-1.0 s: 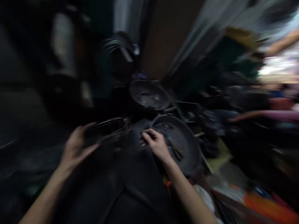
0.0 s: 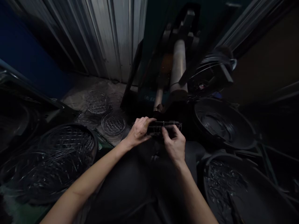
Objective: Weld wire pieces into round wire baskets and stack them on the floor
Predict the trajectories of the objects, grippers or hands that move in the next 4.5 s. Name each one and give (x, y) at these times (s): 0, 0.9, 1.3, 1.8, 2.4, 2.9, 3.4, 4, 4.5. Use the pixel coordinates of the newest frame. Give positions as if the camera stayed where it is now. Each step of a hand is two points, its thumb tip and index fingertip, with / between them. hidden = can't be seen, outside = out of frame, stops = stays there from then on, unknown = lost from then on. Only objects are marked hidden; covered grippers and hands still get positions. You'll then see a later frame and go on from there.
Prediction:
round wire basket frame: (160, 128) (159, 119) (159, 119) (161, 147) (165, 136) (164, 136) (163, 136) (163, 134) (160, 132)
small bent wire piece: (164, 124) (162, 116) hidden hidden hidden hidden hidden hidden hidden
small bent wire piece: hidden hidden hidden hidden (228, 179) (202, 168) (201, 167) (190, 161) (166, 128)
left hand: (151, 134)/(155, 121) (151, 123)/(154, 111) (150, 125)/(154, 113) (154, 153)/(154, 128) (155, 141)/(154, 123) (156, 142)/(158, 126) (154, 141)/(158, 127) (154, 139)/(158, 125) (153, 138)/(158, 124)
right hand: (163, 127)/(163, 130) (162, 118)/(162, 120) (178, 131)/(179, 128) (202, 185)/(204, 184) (228, 179)/(225, 179) (205, 171)/(201, 169) (205, 178)/(200, 170) (191, 162)/(188, 162) (166, 130)/(165, 132)

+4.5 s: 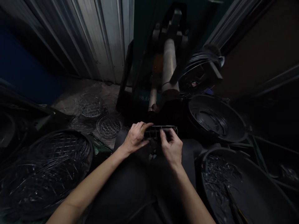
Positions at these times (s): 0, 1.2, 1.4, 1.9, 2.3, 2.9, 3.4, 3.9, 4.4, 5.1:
round wire basket frame: (155, 133) (154, 121) (154, 120) (153, 118) (156, 131) (158, 150) (157, 143) (158, 141) (159, 139) (154, 135)
small bent wire piece: (162, 129) (157, 117) (157, 115) (157, 114) hidden hidden hidden hidden hidden hidden
left hand: (149, 139)/(153, 125) (147, 128)/(149, 114) (147, 126)/(149, 113) (146, 124)/(149, 111) (148, 135)/(153, 120) (146, 154)/(144, 133) (148, 148)/(146, 129) (149, 147)/(150, 128) (150, 142)/(151, 127) (147, 141)/(152, 127)
right hand: (161, 130)/(160, 132) (157, 119)/(158, 120) (157, 117)/(158, 119) (156, 115)/(156, 117) (209, 161)/(210, 162) (202, 180)/(207, 182) (216, 185)/(219, 186) (214, 180)/(217, 178) unknown

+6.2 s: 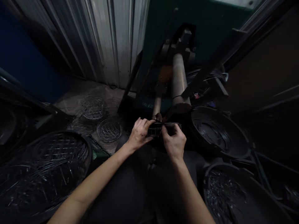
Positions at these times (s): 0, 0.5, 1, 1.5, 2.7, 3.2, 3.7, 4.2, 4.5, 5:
round wire basket frame: (159, 129) (157, 127) (163, 151) (162, 158) (161, 160) (163, 162) (162, 155) (159, 146) (157, 138) (156, 131)
small bent wire piece: hidden hidden hidden hidden (200, 175) (191, 181) (185, 186) (167, 142) (163, 136) (162, 129)
left hand: (151, 135)/(154, 122) (151, 131)/(154, 119) (155, 154)/(160, 139) (150, 163)/(151, 138) (153, 168)/(155, 142) (149, 171)/(147, 144) (151, 159)/(154, 141) (155, 153)/(161, 139) (151, 144)/(156, 132) (150, 138)/(155, 125)
right hand: (163, 126)/(163, 127) (162, 124)/(162, 125) (216, 194)/(219, 198) (221, 209)/(223, 212) (202, 185)/(196, 175) unknown

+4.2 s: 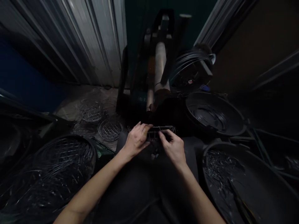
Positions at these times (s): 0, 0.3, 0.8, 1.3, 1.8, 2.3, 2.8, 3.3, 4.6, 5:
round wire basket frame: (153, 134) (150, 128) (149, 121) (149, 117) (148, 117) (160, 150) (157, 153) (159, 153) (152, 132) (149, 128)
small bent wire piece: (160, 129) (155, 124) (153, 118) (153, 114) (153, 115) hidden hidden hidden hidden hidden
small bent wire piece: hidden hidden hidden hidden hidden hidden hidden hidden (159, 130) (156, 125)
left hand: (150, 141)/(153, 127) (146, 134)/(149, 121) (145, 128)/(147, 116) (145, 125)/(146, 112) (145, 123)/(146, 111) (155, 152)/(161, 138) (145, 162)/(140, 134) (148, 163)/(145, 138) (148, 142)/(151, 126) (145, 137)/(148, 122)
right hand: (160, 132)/(158, 134) (156, 127)/(154, 129) (153, 121)/(153, 124) (153, 117)/(152, 121) (154, 118)/(154, 119) (212, 185)/(214, 187) (213, 188)/(215, 190) unknown

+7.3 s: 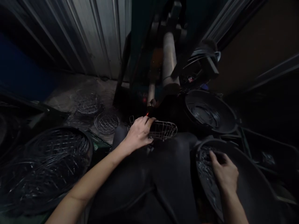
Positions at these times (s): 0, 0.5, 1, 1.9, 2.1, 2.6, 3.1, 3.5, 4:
round wire basket frame: (156, 130) (155, 143) (157, 143) (153, 135) (153, 129) (153, 119) (153, 115) stops
small bent wire piece: hidden hidden hidden (158, 131) (157, 126) (156, 115) (156, 111) (155, 112) hidden
left hand: (153, 138)/(156, 121) (141, 145)/(134, 122) (147, 154)/(146, 127) (149, 145)/(152, 125) (147, 138)/(150, 119) (147, 127)/(149, 108) (146, 122)/(149, 104) stops
right hand: (206, 152)/(208, 153) (200, 177)/(200, 179) unknown

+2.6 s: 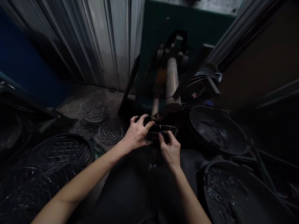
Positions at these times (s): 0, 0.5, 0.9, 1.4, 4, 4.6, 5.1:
round wire basket frame: (157, 132) (157, 128) (157, 126) (156, 126) (160, 187) stops
round wire mesh disc: hidden hidden hidden hidden (57, 177) (52, 196) (55, 191)
left hand: (150, 140)/(154, 122) (150, 135)/(154, 118) (151, 134)/(154, 118) (151, 135)/(153, 117) (91, 171)/(87, 163) (43, 190)/(43, 183) (56, 182)/(55, 178)
right hand: (160, 133)/(159, 136) (159, 129)/(159, 131) (160, 129)/(159, 132) (176, 147)/(178, 146) unknown

